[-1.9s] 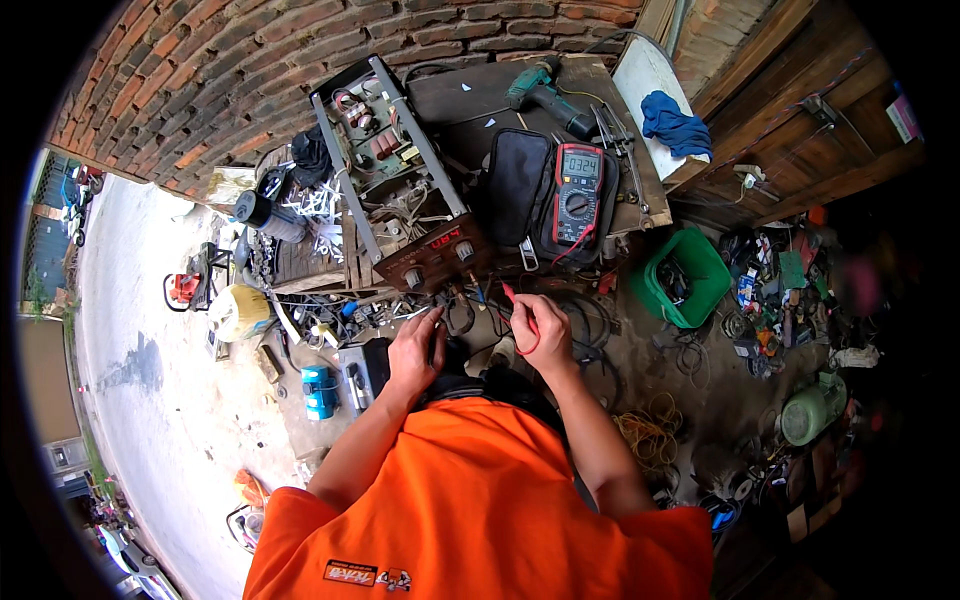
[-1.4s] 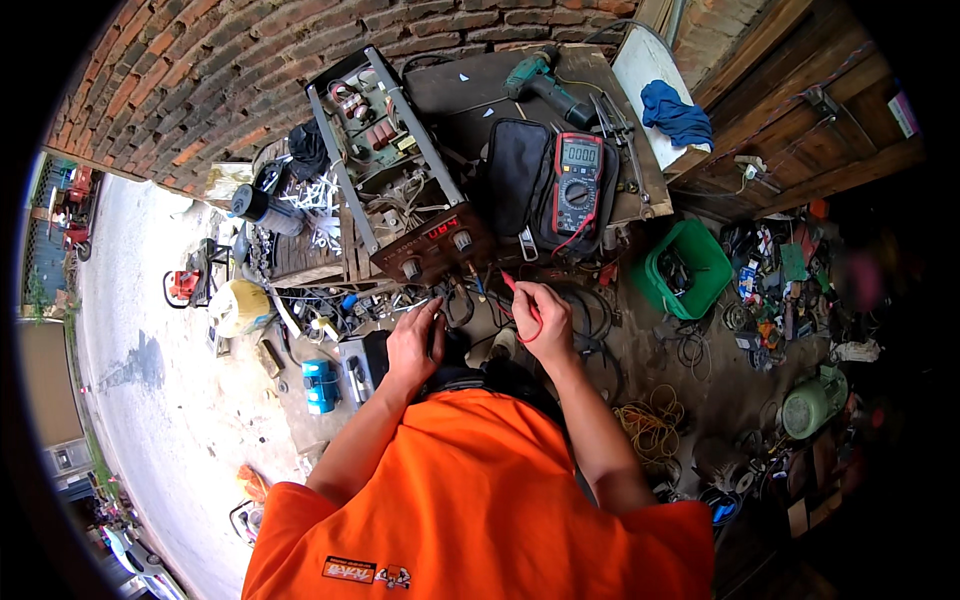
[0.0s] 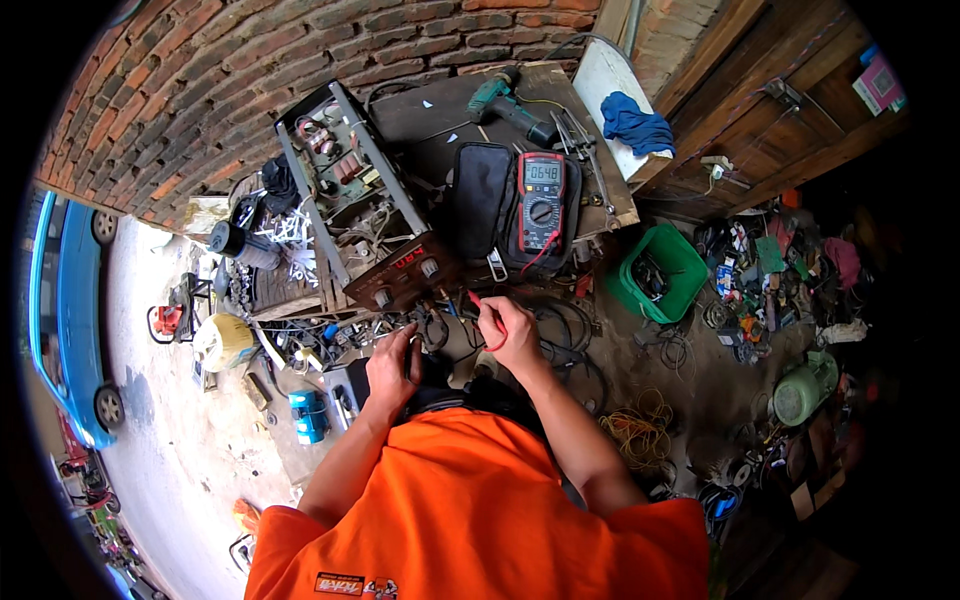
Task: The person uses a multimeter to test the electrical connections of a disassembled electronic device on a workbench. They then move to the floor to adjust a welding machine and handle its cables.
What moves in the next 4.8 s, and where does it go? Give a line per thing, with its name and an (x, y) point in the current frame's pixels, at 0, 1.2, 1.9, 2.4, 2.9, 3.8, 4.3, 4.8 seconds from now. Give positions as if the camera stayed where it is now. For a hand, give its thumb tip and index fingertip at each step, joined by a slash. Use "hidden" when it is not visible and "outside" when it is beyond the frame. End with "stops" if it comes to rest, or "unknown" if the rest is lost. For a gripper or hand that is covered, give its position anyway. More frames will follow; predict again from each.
red multimeter probe: (477, 300) (553, 374) (512, 166) stops
black multimeter probe: (415, 325) (534, 375) hidden hidden hidden hidden hidden hidden
left hand: (415, 343)/(413, 326) (540, 398)/(522, 385) (445, 414)/(441, 408) (420, 423)/(418, 414) (385, 447)/(385, 436) (402, 468)/(401, 456) (452, 415)/(451, 409) (448, 383)/(446, 373)
right hand: (485, 309)/(487, 303) (546, 345)/(540, 350) (495, 142)/(526, 147) (430, 289)/(433, 315) (424, 259)/(423, 290) (469, 501)/(468, 505) (532, 400)/(526, 406) (561, 362)/(568, 365)

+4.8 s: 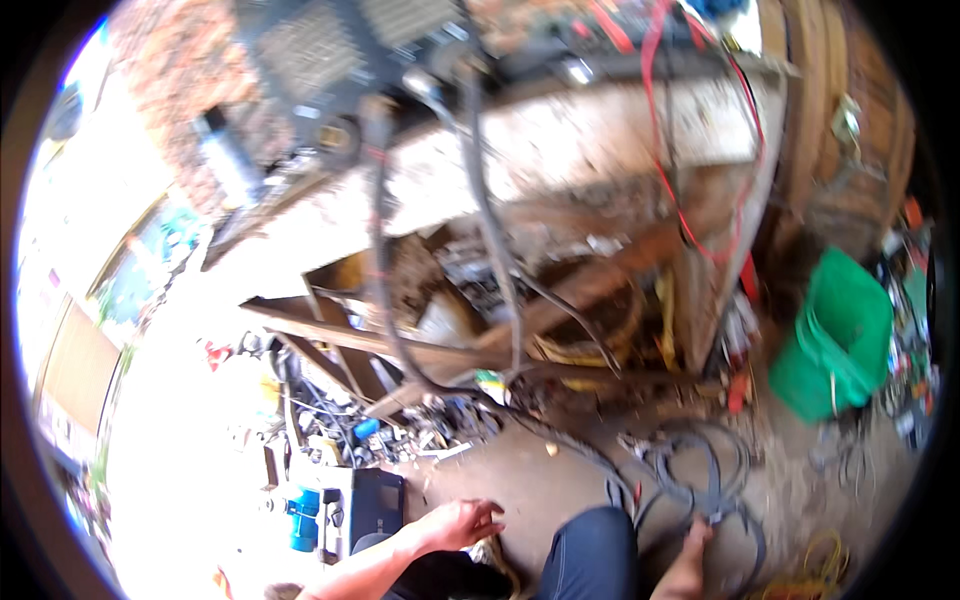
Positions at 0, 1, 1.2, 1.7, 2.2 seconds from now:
welding torch with black cable: (710, 520) (736, 504) (728, 503) (726, 501) (691, 503)
left hand: (500, 529)/(501, 512) outside outside outside (557, 584)/(572, 564)
right hand: (694, 514)/(702, 518) (714, 506)/(706, 503) (724, 504)/(713, 495) (715, 510)/(707, 498) (704, 503)/(686, 498)

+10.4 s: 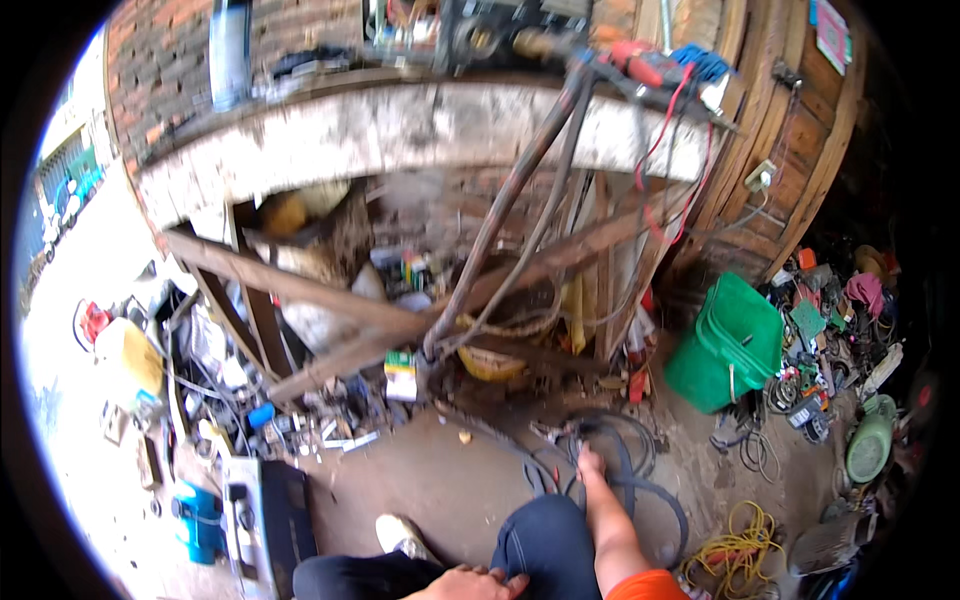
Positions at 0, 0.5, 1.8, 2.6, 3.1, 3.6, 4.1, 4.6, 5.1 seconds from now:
red multimeter probe: hidden hidden hidden hidden (631, 113) (742, 30) (843, 112) (837, 99) (770, 29)
black multimeter probe: hidden hidden hidden hidden hidden (760, 34) (853, 119) (854, 108) (782, 21)
welding torch with black cable: (582, 447) (622, 470) (678, 456) stops
left hand: outside/(515, 580) (533, 574)/(519, 560) outside outside (226, 575)/(238, 547) outside outside (494, 87)/(505, 40) (756, 14)/(716, 3)
right hand: (586, 439)/(577, 465) (613, 462)/(603, 478) (580, 102)/(584, 106) (595, 111)/(596, 118) (614, 122)/(614, 132) (744, 23)/(742, 32) (843, 104)/(840, 112) (838, 92)/(832, 99) outside/(727, 4)

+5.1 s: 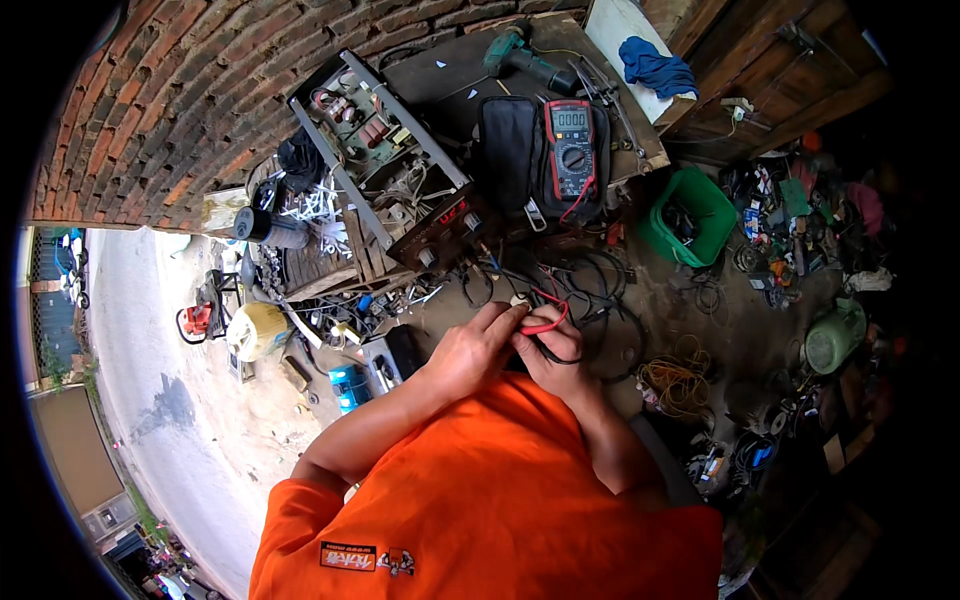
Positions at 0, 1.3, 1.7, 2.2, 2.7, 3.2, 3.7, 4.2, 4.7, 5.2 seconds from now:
red multimeter probe: (537, 328) (453, 283) (452, 283) (451, 283) (450, 284) (452, 284) (524, 302) (665, 266) (547, 117) (502, 92)
black multimeter probe: (533, 342) (536, 267) (523, 260) (520, 263) (516, 265) (523, 256) (613, 317) (677, 260) (594, 169) (520, 107)
left hand: (517, 344)/(525, 302) (465, 312)/(463, 297) (465, 313)/(461, 296) (464, 313)/(461, 296) (461, 312)/(461, 299) (467, 314)/(465, 299) (535, 317)/(514, 313) (521, 372)/(523, 348) (462, 378)/(459, 364) (427, 390)/(424, 381)
right hand: (514, 336)/(518, 325) (541, 279)/(543, 264) (524, 266)/(528, 254) (521, 269)/(522, 256) (519, 269)/(522, 256) (530, 264)/(530, 253) (612, 293)/(603, 311) (701, 226)/(678, 243) (530, 78)/(549, 72) (629, 319)/(628, 335)

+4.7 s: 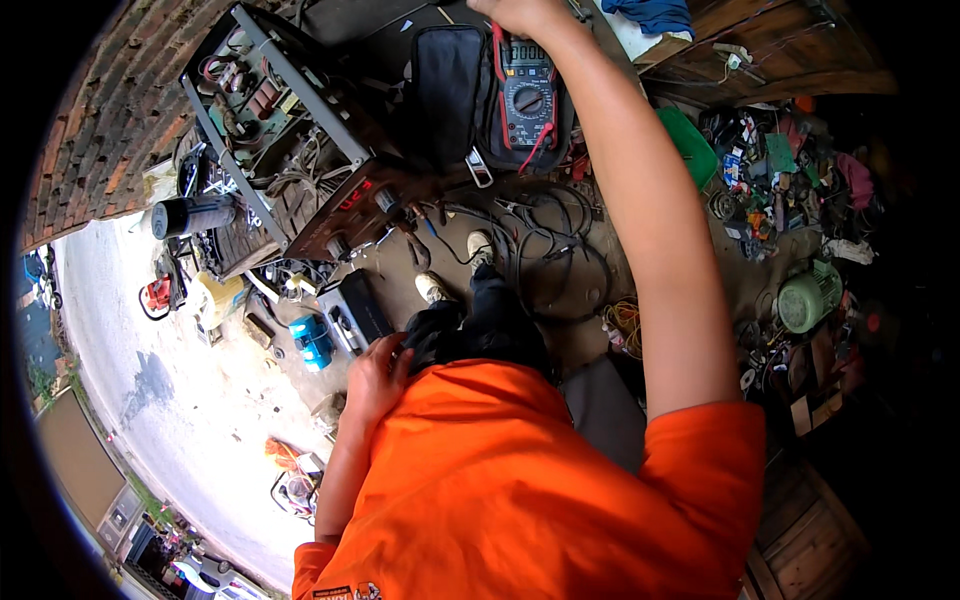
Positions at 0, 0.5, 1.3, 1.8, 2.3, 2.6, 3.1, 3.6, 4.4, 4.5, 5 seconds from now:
red multimeter probe: (498, 48) (441, 21) (441, 21) (441, 21) (441, 21) hidden hidden hidden hidden hidden hidden
black multimeter probe: (555, 109) (468, 36) hidden hidden hidden hidden hidden hidden hidden hidden hidden
left hand: (405, 354)/(402, 338) (378, 356)/(374, 345) (375, 354)/(380, 349) (374, 355)/(371, 349) (380, 341)/(380, 332) (421, 273)/(412, 247) (454, 290)/(451, 266) (449, 359)/(447, 346) (433, 373)/(435, 370) stops
right hand: (474, 4)/outside (593, 275)/(591, 291) (507, 380)/(506, 389) (512, 389)/(513, 397) (511, 380)/(512, 386) (517, 386)/(516, 397) (544, 416)/(547, 417) (572, 439)/(577, 431) (554, 447)/(558, 444) (549, 447)/(555, 446) (541, 450)/(547, 448)

